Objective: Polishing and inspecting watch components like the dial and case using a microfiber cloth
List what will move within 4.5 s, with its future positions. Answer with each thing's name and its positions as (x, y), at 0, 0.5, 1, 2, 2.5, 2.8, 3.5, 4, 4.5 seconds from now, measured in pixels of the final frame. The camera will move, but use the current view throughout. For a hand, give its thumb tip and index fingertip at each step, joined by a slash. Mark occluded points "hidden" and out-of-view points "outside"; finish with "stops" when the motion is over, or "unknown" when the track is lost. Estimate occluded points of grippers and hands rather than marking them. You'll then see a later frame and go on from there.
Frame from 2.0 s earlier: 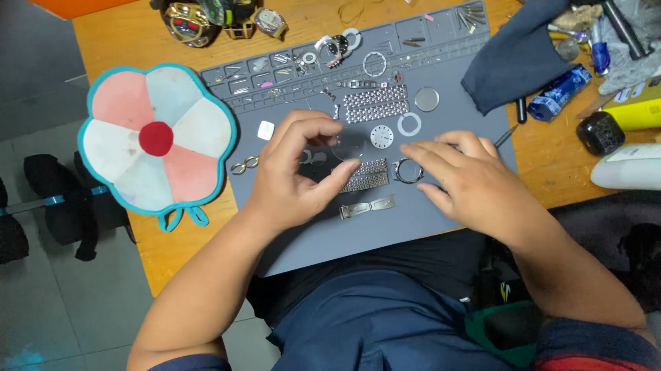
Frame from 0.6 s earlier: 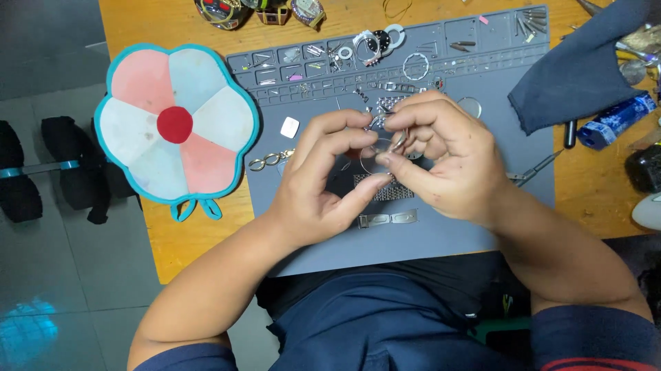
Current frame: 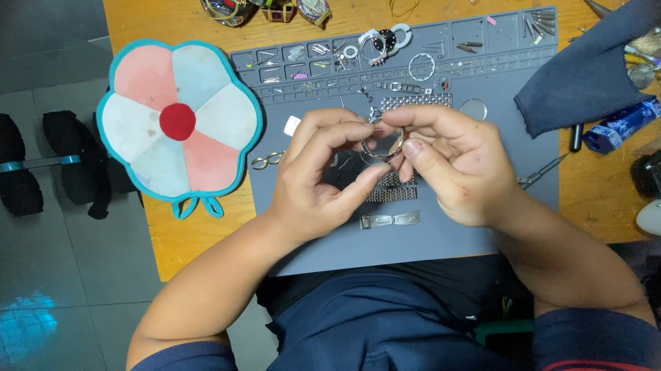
round steel watch case: (383, 141) (377, 138) (377, 137) (381, 146) (385, 143) (383, 144) (379, 156) (374, 153) (375, 147)
left hand: (383, 169)/(371, 131) (381, 163)/(367, 124) (379, 157)/(370, 123) (382, 167)/(375, 128) (375, 165)/(359, 117) (370, 161)/(368, 147) (367, 168)/(361, 162) (360, 158)/(363, 150) (361, 154)/(360, 148)
right hand: (404, 146)/(386, 118) (398, 145)/(383, 113) (401, 146)/(385, 113) (391, 148)/(386, 125) (392, 147)/(393, 123) (392, 149)/(398, 137) (388, 159)/(401, 150) (384, 156)/(387, 143) (381, 160)/(385, 143)

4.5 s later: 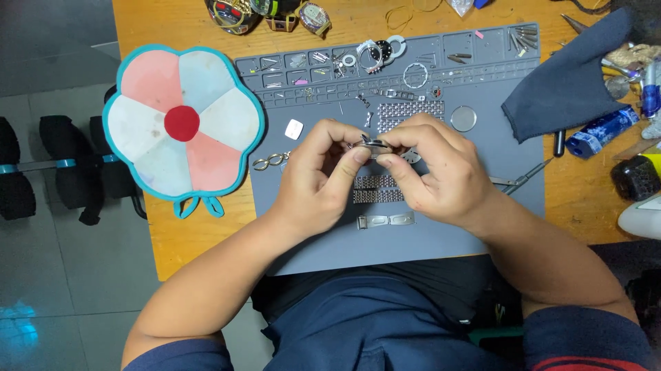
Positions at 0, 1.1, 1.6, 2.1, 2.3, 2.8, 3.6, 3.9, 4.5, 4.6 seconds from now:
round steel watch case: (376, 144) (331, 118) (345, 120) (341, 137) (351, 146) (386, 193) (431, 182) stops
left hand: (363, 150)/(362, 145) (314, 116)/(320, 108) (330, 122)/(340, 98) (338, 122)/(358, 113) (352, 140)/(375, 116) (391, 196)/(414, 155) (346, 134)/(352, 110) (351, 135)/(357, 114) (349, 134)/(360, 119) (349, 135)/(360, 119)

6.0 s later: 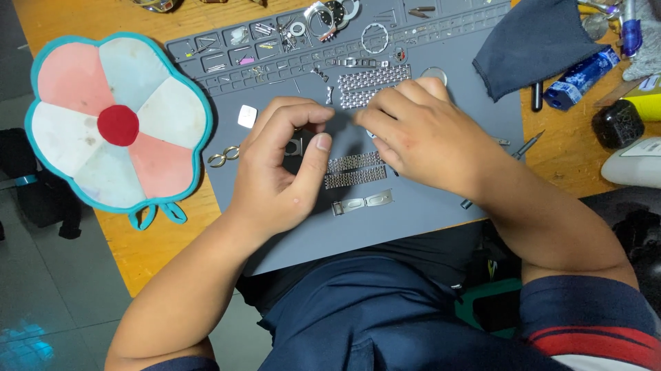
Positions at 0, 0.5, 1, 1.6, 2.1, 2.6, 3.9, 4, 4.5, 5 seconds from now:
round silver-white watch dial: hidden hidden (369, 182) (349, 142) (329, 124) hidden hidden hidden hidden hidden
dark blue microfiber cloth: (530, 45) (530, 45) (530, 45) (530, 45) (562, 23) (255, 171) (253, 128) (247, 140) (248, 149) (275, 134)
left hand: (323, 134)/(329, 118) (327, 137)/(333, 118) (367, 207)/(387, 169) (346, 163)/(360, 125) (329, 151)/(335, 104) (318, 181)/(314, 167) (298, 141)/(283, 117) (299, 142)/(284, 122) (301, 155)/(295, 140) (309, 147)/(313, 122)
right hand: (379, 137)/(362, 122) (382, 136)/(376, 132) (381, 184)/(374, 194) (527, 70)/(533, 44) (536, 48)/(542, 45) (353, 229)/(332, 196) (333, 166)/(307, 150) (327, 185)/(304, 148) (331, 202)/(325, 152) (323, 209)/(319, 156)

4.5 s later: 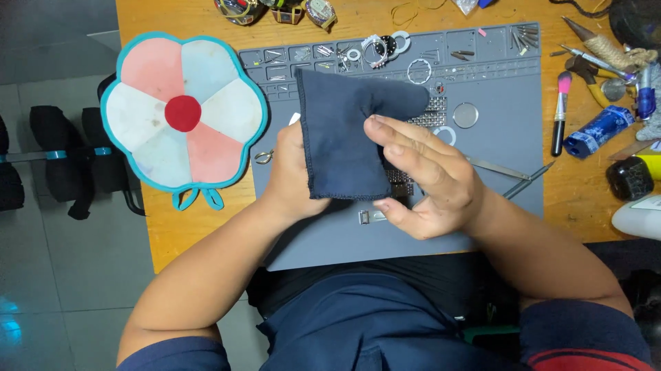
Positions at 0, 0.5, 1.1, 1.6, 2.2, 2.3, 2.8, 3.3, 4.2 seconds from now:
dark blue microfiber cloth: (349, 132) (364, 127) (354, 139) (359, 146) (352, 134) (350, 137) (346, 141) (348, 133) (353, 135)
left hand: (355, 156)/(352, 143) (362, 151)/(370, 130) (357, 150)/(361, 130) (354, 152)/(361, 137) (350, 152)/(353, 132) (351, 153)/(355, 133) (363, 163)/(365, 142) (356, 162)/(355, 144) (357, 159)/(360, 141)
right hand: (377, 199)/(390, 151) (366, 207)/(380, 155) (365, 216)/(377, 169) (366, 227)/(380, 174) (366, 232)/(394, 165) (369, 241)/(392, 179) (368, 244)/(403, 180) (366, 232)/(405, 170) (369, 220)/(405, 157)

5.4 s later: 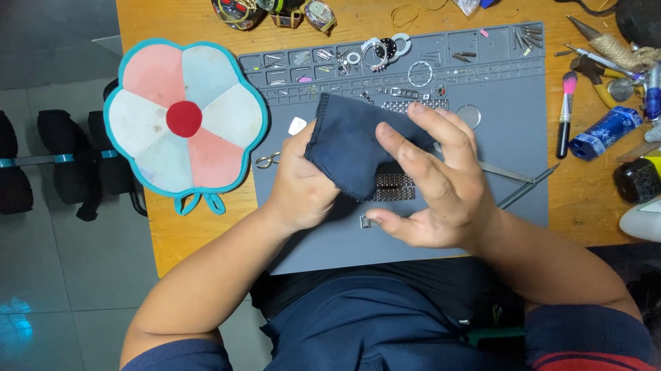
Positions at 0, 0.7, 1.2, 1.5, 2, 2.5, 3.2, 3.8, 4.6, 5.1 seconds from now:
dark blue microfiber cloth: (351, 140) (352, 145) (360, 154) (357, 143) (355, 151) (384, 159) (383, 170) (388, 175) (381, 172) (382, 174)
left hand: (361, 162)/(362, 135) (364, 165)/(363, 141) (369, 171)/(370, 147) (370, 159)/(373, 125) (373, 169)/(370, 132) (342, 159)/(342, 114) (381, 164)/(375, 156) (381, 160)/(376, 158) (380, 159)/(377, 155) (375, 167)/(374, 166)
right hand: (366, 217)/(402, 155) (393, 190)/(388, 152) (408, 204)/(387, 163) (400, 187)/(385, 155) (397, 167)/(388, 153) (421, 155)/(414, 146) (409, 156)/(408, 142) (399, 158)/(398, 150) (412, 153)/(405, 147) (408, 153)/(400, 153)

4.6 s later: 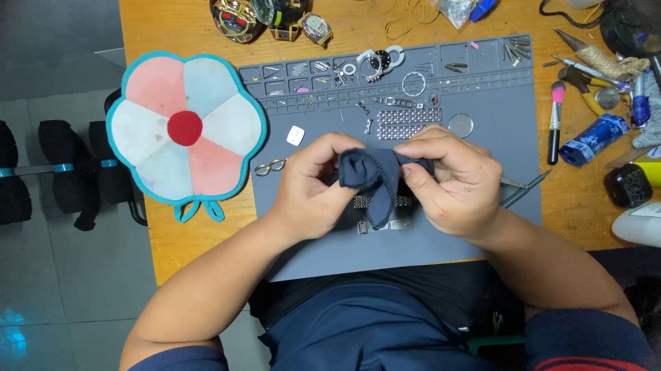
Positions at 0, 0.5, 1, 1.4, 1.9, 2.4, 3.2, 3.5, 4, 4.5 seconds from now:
dark blue microfiber cloth: (374, 177) (375, 180) (378, 177) (380, 172) (382, 176) (372, 170) (381, 171) (381, 176) (396, 163) (396, 182)
left hand: (372, 166)/(370, 162) (367, 173)/(366, 172) (362, 179)/(369, 170) (360, 168)/(371, 164) (367, 174)/(372, 162) (355, 161)/(365, 153) (364, 157)/(368, 177) (367, 169)/(371, 177) (347, 154)/(366, 134) (368, 207)/(364, 164)
right hand: (403, 160)/(396, 153) (399, 159)/(392, 159) (397, 157)/(392, 157) (397, 155)/(389, 150) (395, 159)/(388, 153) (395, 161)/(389, 151) (400, 162)/(396, 158) (399, 169)/(397, 163) (419, 154)/(417, 159) (420, 149)/(409, 163)

